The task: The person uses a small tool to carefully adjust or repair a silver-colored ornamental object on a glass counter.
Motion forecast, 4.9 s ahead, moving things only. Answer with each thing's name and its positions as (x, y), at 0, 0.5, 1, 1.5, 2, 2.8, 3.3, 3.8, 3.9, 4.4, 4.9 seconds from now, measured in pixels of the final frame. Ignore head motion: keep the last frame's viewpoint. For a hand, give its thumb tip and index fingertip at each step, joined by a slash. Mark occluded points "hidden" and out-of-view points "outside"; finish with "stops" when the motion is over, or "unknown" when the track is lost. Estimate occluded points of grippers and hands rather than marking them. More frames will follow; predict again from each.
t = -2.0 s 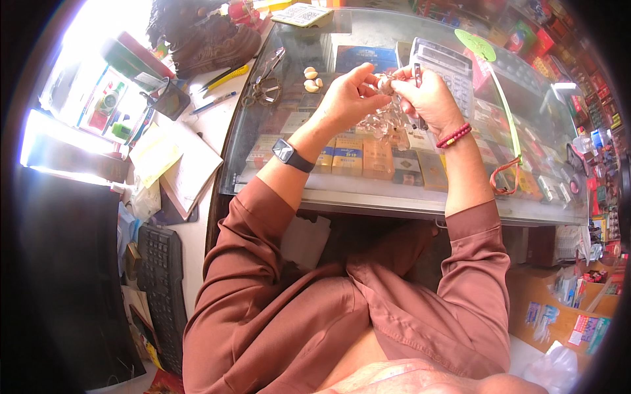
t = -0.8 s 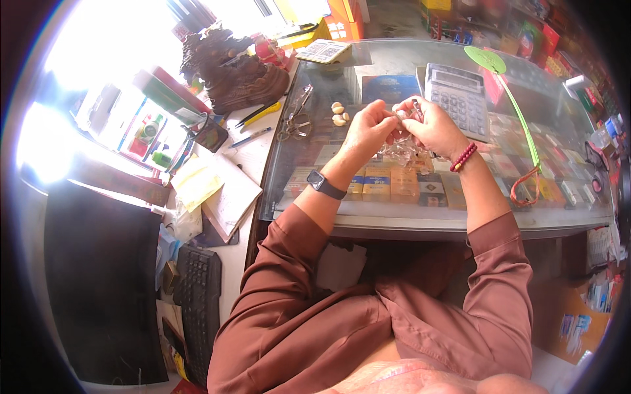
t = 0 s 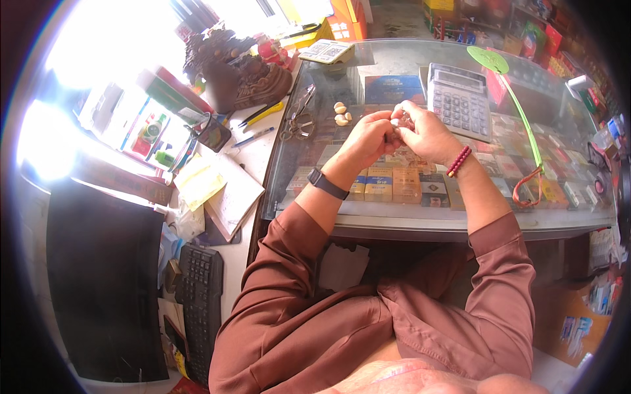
small metal knife: (407, 118) (406, 118) (417, 111) (418, 110) (422, 106) (425, 116) (427, 109) (418, 114) (418, 113) (417, 115) (410, 114)
left hand: (393, 130)/(405, 122) (390, 135)/(404, 119) (391, 123)/(391, 121) (396, 114)/(395, 121) (399, 115)/(405, 119) (397, 125)/(399, 114) (397, 126)/(399, 119) (396, 117)/(403, 120) (397, 116)/(403, 119) (393, 117)/(404, 113) (388, 117)/(400, 115)
right hand: (398, 126)/(398, 121) (395, 125)/(394, 121) (400, 115)/(401, 112) (402, 115)/(403, 115) (406, 113)/(404, 114) (408, 116)/(399, 118) (409, 111)/(405, 111) (403, 115)/(399, 117) (403, 116)/(399, 116) (400, 117)/(398, 118) (394, 116)/(398, 119)

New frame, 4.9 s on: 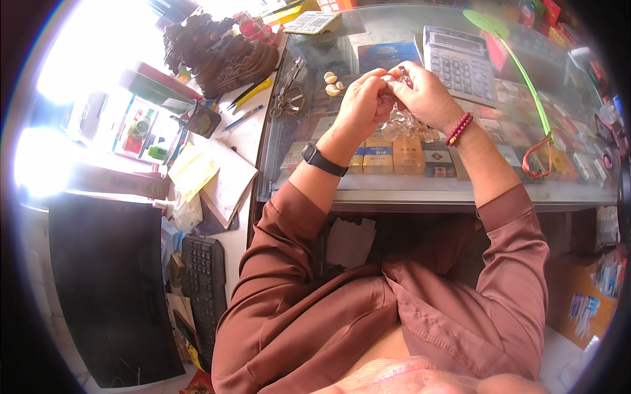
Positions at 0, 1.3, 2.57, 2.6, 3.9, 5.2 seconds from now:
small metal knife: (406, 79) (432, 66) (427, 67) (426, 67) (417, 75) (425, 68)
left hand: (382, 83)/(396, 80) (393, 89)/(397, 95) (392, 80)/(389, 80) (391, 80)/(389, 80) (392, 81)/(388, 82) (396, 80)/(393, 84)
right hand: (389, 81)/(394, 84) (406, 73)/(417, 78) (400, 69)/(404, 74) (399, 69)/(403, 74) (403, 77)/(405, 76) (403, 75)/(404, 78)

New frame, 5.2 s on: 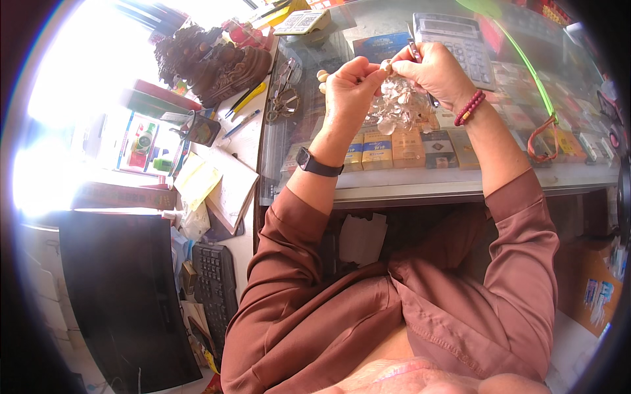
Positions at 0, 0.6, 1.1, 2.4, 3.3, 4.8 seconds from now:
left hand: (387, 71)/(385, 76) (373, 67)/(366, 71) (379, 68)/(373, 74) (379, 73)/(383, 70) (388, 77)/(386, 87) (380, 71)/(382, 83)

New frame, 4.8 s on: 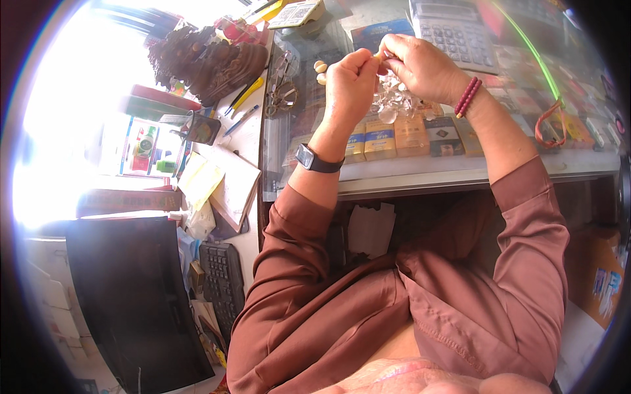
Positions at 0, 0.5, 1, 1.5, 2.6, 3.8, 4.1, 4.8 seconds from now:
small metal knife: hidden (409, 51) (415, 38) (413, 37) (413, 38) (409, 41) (414, 36) (405, 49)
left hand: (377, 58)/(380, 71) (371, 52)/(376, 66) (382, 60)/(382, 74) (382, 60)/(385, 71) (382, 61)/(383, 72) (365, 58)/(373, 64) (367, 57)/(376, 60) (363, 53)/(367, 58)

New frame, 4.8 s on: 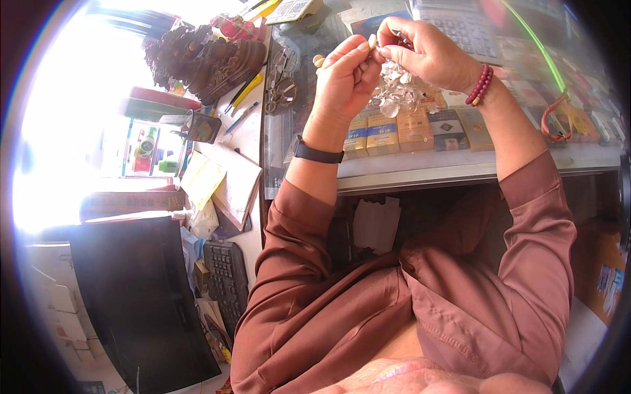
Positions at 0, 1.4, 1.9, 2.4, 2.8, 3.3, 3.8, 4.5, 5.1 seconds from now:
small metal knife: (405, 40) (415, 39) (420, 45) (429, 46) (424, 53) (419, 46) (425, 45) (416, 52) (425, 38)
garlic clove: (373, 42) (381, 47) (382, 43) (393, 41) (389, 42) (379, 42) stops
left hand: (362, 46)/(367, 50) (376, 52)/(373, 34) (389, 60)/(395, 52) (389, 46)/(384, 46) (387, 42)/(374, 35) (380, 40)/(374, 43) (368, 40)/(368, 43) (372, 41)/(372, 44) (375, 44)/(377, 41)
right hand: (383, 54)/(387, 53) (388, 51)/(390, 50) (389, 42)/(390, 40) (404, 29)/(395, 29) (399, 34)/(390, 36) (387, 45)/(383, 42) (391, 40)/(387, 39) (385, 40)/(381, 45) (391, 36)/(386, 34)

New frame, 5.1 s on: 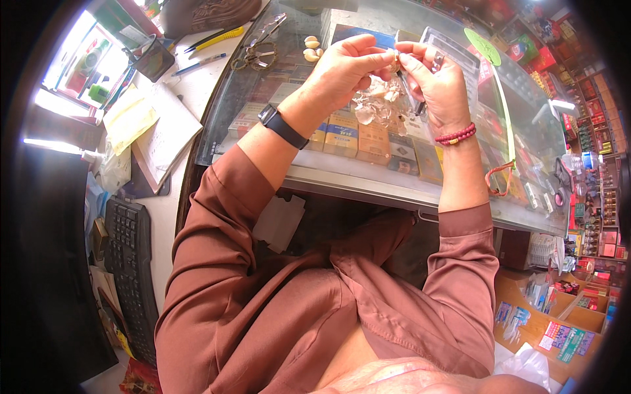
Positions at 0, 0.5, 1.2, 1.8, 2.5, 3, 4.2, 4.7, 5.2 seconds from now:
left hand: (388, 56)/(388, 54) (391, 59)/(390, 59) (392, 60)/(390, 61) (395, 65)/(390, 64) (393, 64)/(390, 63) (393, 63)/(389, 61) (396, 67)/(389, 68) stops
right hand: (404, 57)/(400, 53) (401, 62)/(400, 62) (401, 65)/(401, 66) (404, 61)/(404, 62) (405, 61)/(407, 66) (402, 63)/(403, 73) stops

